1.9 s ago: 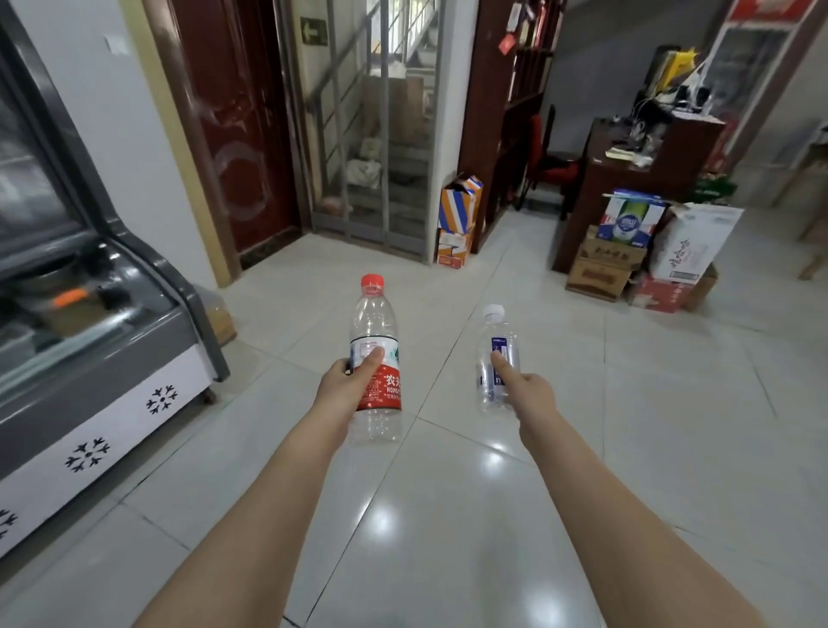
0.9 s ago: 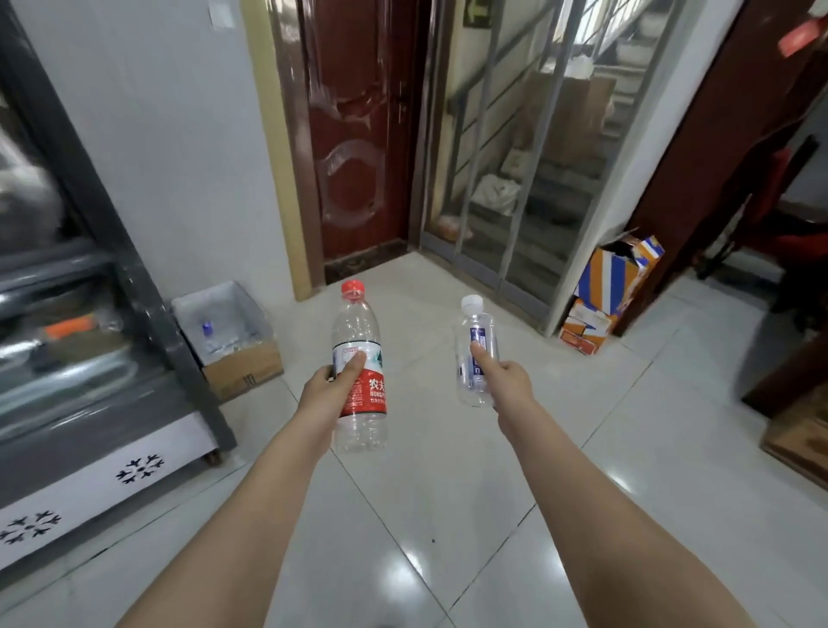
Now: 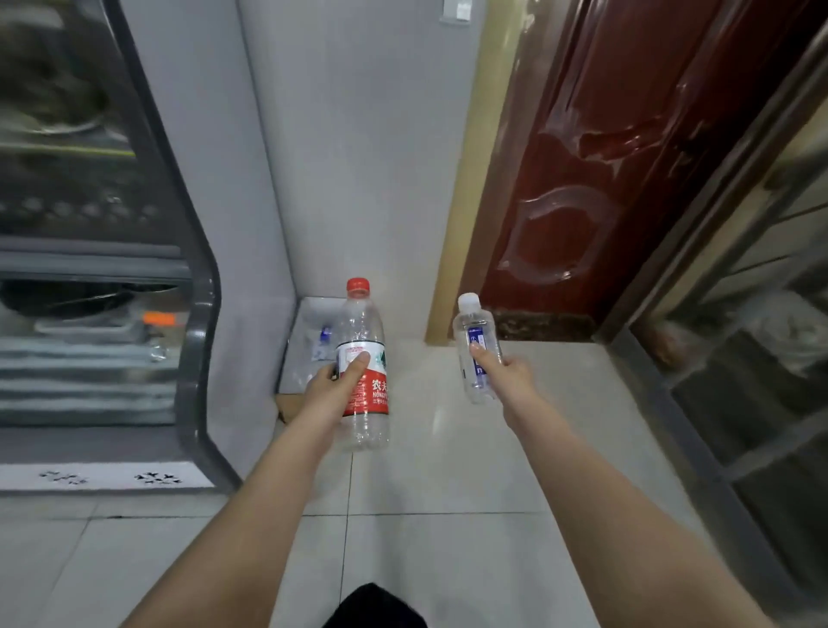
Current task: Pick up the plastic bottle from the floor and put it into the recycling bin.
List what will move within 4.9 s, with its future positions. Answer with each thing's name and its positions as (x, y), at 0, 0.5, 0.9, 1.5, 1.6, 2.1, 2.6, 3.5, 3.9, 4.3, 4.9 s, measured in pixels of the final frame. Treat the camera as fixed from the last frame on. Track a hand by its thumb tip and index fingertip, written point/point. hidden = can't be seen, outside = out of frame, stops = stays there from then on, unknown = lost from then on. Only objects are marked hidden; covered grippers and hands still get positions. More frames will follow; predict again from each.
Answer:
red-capped plastic bottle with red label: (362, 364) (336, 264) (320, 255) (323, 316) (324, 331) (330, 380) (333, 387) stops
small clear bottle with blue label: (476, 348) (397, 248) (361, 247) (339, 295) (336, 309) (334, 360) (340, 371) stops
left hand: (369, 355)/(362, 365) (339, 255)/(339, 269) (320, 248)/(320, 260) (318, 308)/(322, 321) (319, 323)/(325, 337) (327, 373)/(326, 387) (331, 384)/(334, 393) (311, 311)/(301, 320) (294, 237)/(280, 241) (312, 173)/(294, 175) (392, 164)/(374, 167)
right hand: (471, 347)/(475, 371) (392, 245)/(401, 261) (357, 241)/(368, 254) (332, 292)/(349, 295) (330, 309)/(347, 307) (332, 363)/(342, 358) (338, 375)/(347, 374) (317, 299)/(318, 302) (298, 232)/(294, 235) (306, 172)/(291, 172) (362, 147)/(324, 146)

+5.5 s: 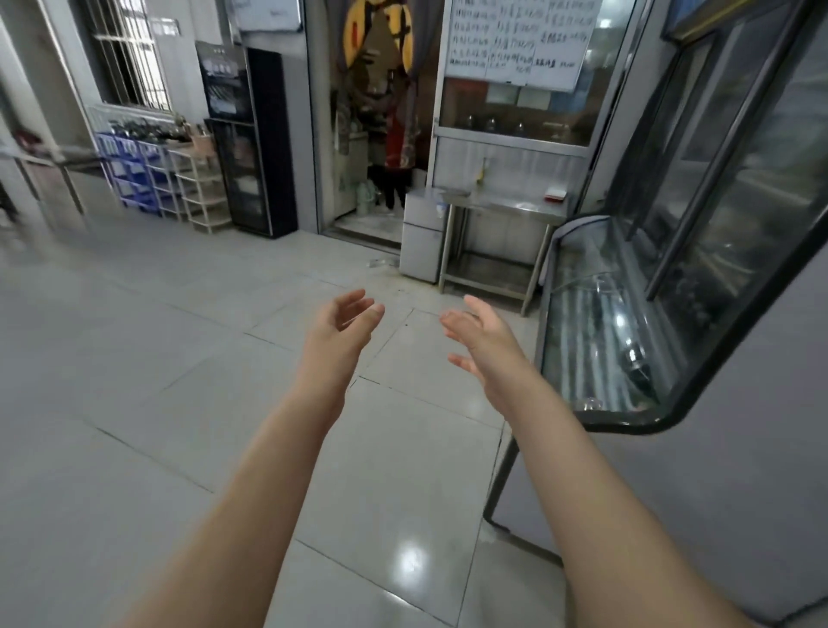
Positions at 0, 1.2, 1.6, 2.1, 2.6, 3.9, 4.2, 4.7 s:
left hand: (379, 304)/(368, 289) (213, 163)/(210, 159) (224, 145)/(223, 142) (241, 129)/(240, 125) (244, 129)/(244, 126) (324, 135)/(326, 132) (343, 144)/(346, 142) (370, 164)/(373, 164)
right hand: (440, 311)/(465, 294) (257, 163)/(274, 164) (253, 146)/(268, 148) (261, 132)/(275, 134) (261, 130)/(274, 134) (331, 140)/(338, 143) (346, 147)/(352, 150) (372, 169)/(376, 173)

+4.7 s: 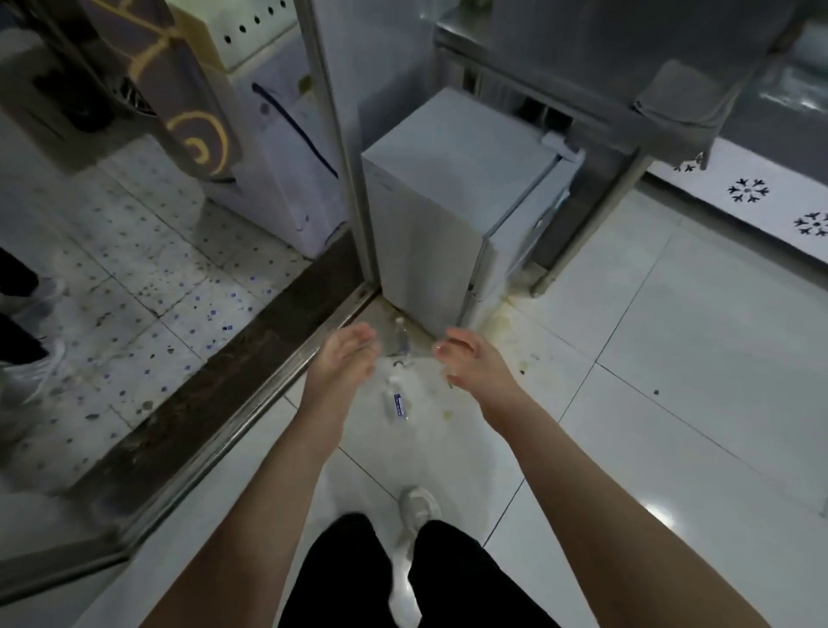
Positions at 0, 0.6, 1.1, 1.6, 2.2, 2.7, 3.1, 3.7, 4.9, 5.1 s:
small clear bottle with blue label: (399, 400) (399, 400) (399, 400) (398, 396) (411, 384) (405, 381) (398, 357) (426, 354) outside outside
small clear bottle with white cap and pale label: (401, 337) (401, 337) (401, 337) (401, 337) (404, 337) (377, 342) (351, 331) (366, 273) outside outside
left hand: (377, 345)/(373, 326) (358, 325)/(356, 320) (383, 361)/(382, 359) (393, 349)/(389, 354) (413, 339)/(397, 345) (386, 346)/(375, 352) (357, 335)/(347, 341) (368, 281)/(357, 279) outside outside
right hand: (432, 350)/(442, 331) (371, 363)/(381, 364) (388, 394)/(409, 390) (390, 389)/(399, 397) (403, 374)/(416, 384) (403, 368)/(404, 385) (398, 343)/(399, 361) (425, 331)/(424, 359) outside outside

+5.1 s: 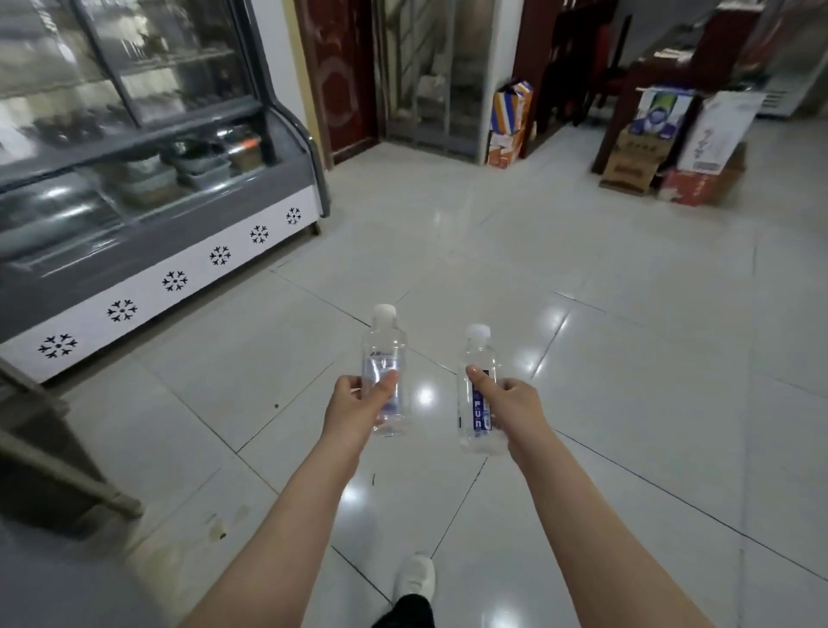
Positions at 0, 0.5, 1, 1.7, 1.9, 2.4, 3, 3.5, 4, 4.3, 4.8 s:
small clear bottle with blue label: (480, 388) (531, 287) (569, 215) (576, 113) (552, 81) (502, 42) (473, 47) (433, 29) (390, 30) (363, 42) (320, 49)
small clear bottle with white cap and pale label: (384, 370) (436, 250) (493, 182) (520, 105) (502, 78) (467, 53) (448, 51) (409, 35) (372, 36) (350, 39) (305, 51)
left hand: (392, 371)/(377, 382) (444, 251)/(429, 267) (497, 181)/(482, 197) (523, 107)/(513, 120) (505, 78)/(496, 89) (471, 47)/(459, 61) (452, 43)/(443, 57) (412, 29)/(406, 40) (376, 30)/(369, 42) (351, 36)/(348, 44) (305, 47)/(302, 58)
right hand: (466, 369)/(485, 391) (529, 265)/(536, 294) (565, 199)/(566, 222) (574, 97)/(569, 119) (550, 67)/(548, 89) (499, 29)/(497, 46) (467, 36)/(466, 54) (428, 21)/(428, 34) (385, 23)/(387, 36) (358, 35)/(361, 46) (314, 42)/(318, 54)

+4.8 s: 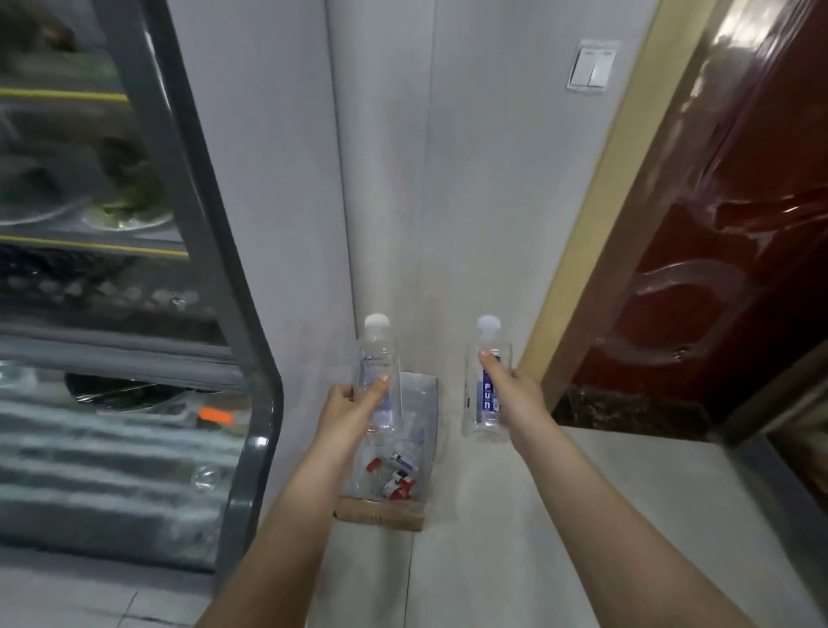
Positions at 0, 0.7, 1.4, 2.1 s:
small clear bottle with blue label: (488, 379) (438, 362) (403, 450) (399, 483)
small clear bottle with white cap and pale label: (379, 381) (387, 363) (376, 457) (375, 477)
left hand: (387, 373)/(369, 386) (396, 353)/(387, 375) (379, 453)/(379, 466) (384, 474)/(379, 489)
right hand: (479, 350)/(483, 378) (427, 345)/(434, 366) (394, 437)/(404, 449) (392, 473)/(401, 482)

